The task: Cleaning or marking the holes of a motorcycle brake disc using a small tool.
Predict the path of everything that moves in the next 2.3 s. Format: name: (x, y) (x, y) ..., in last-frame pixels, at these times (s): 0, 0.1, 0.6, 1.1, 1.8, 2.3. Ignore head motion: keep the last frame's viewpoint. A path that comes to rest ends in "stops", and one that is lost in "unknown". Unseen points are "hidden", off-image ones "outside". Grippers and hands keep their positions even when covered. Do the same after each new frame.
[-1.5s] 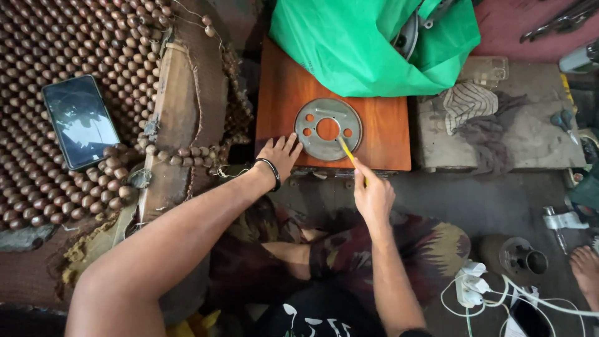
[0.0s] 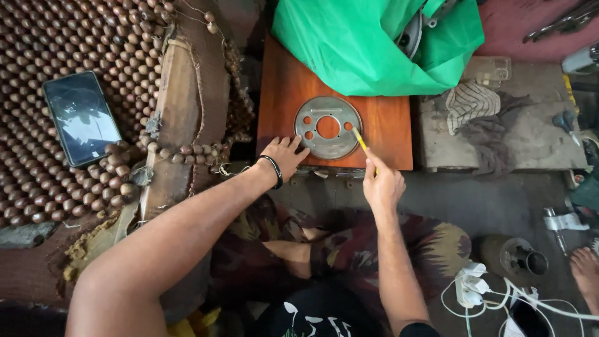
yellow-handled small brush: (362, 144) (354, 148) (357, 147) (353, 147) stops

